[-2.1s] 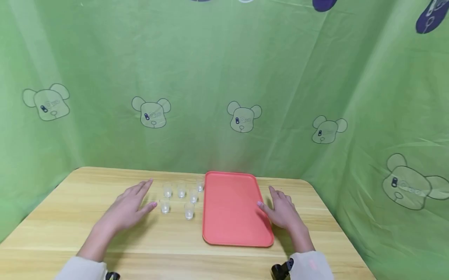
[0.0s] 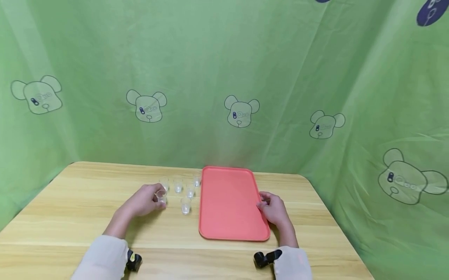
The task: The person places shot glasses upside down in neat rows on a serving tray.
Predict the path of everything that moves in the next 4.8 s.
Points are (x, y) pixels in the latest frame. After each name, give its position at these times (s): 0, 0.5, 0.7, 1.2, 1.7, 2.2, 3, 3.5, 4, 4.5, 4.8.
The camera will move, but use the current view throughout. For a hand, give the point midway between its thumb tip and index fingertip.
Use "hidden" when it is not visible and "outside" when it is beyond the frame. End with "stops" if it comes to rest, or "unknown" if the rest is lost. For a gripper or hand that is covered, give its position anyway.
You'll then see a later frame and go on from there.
clear shot glass: (161, 198) (164, 191) (169, 185) (189, 176) (208, 172) (225, 172) (236, 175) (241, 173) (240, 174) (237, 176) (239, 178)
left hand: (177, 199) (181, 192) (185, 186) (204, 179) (225, 173) (241, 173) (251, 177) (253, 174) stops

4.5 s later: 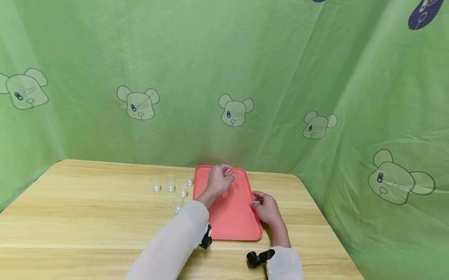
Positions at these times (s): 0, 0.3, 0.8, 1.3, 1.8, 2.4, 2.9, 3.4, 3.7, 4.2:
clear shot glass: (231, 176) (232, 177) (236, 180) (242, 186) stops
left hand: (244, 171) (246, 172) (249, 176) (256, 182) (256, 183) (255, 168) (237, 156) (209, 158) (192, 159) (180, 165)

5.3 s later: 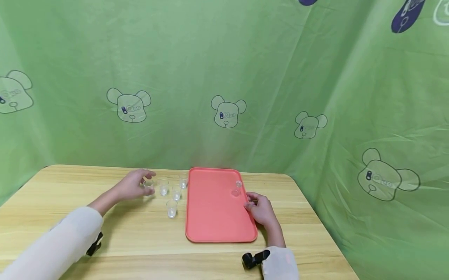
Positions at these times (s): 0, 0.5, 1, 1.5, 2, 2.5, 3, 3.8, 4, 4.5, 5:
clear shot glass: (149, 187) (149, 187) (148, 187) (148, 187) (149, 181) (152, 167) (170, 164) (198, 164) (205, 165) (220, 168) (221, 170)
left hand: (167, 182) (167, 185) (164, 187) (163, 192) (165, 184) (168, 171) (184, 169) (210, 168) (217, 169) (228, 172) (228, 171)

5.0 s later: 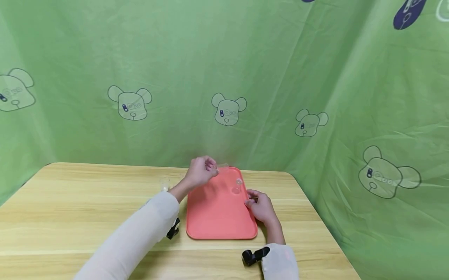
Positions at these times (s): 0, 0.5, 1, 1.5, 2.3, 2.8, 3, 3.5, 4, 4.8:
clear shot glass: (221, 168) (220, 170) (223, 176) (223, 181) (223, 185) stops
left hand: (228, 168) (232, 166) (236, 172) (237, 177) (238, 180) (238, 180) (237, 177) (233, 171) (219, 170) (189, 169)

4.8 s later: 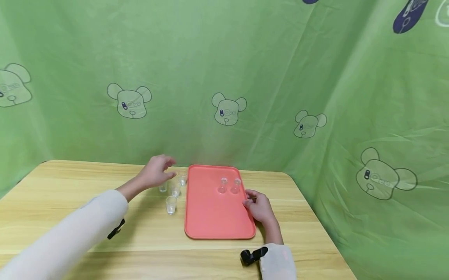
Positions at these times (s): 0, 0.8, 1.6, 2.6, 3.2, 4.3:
clear shot glass: (163, 187) (163, 187) (163, 183) (161, 179) (168, 166) (191, 163)
left hand: (188, 168) (178, 181) (177, 186) (176, 179) (181, 170) (203, 168)

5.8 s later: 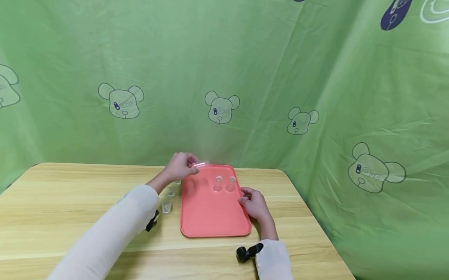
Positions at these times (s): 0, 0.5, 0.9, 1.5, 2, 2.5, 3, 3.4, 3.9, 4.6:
clear shot glass: (200, 165) (199, 168) (200, 172) (203, 177) (205, 181) stops
left hand: (210, 167) (211, 167) (214, 168) (217, 173) (218, 178) (218, 180) (219, 177) (213, 173) (195, 175) (175, 190)

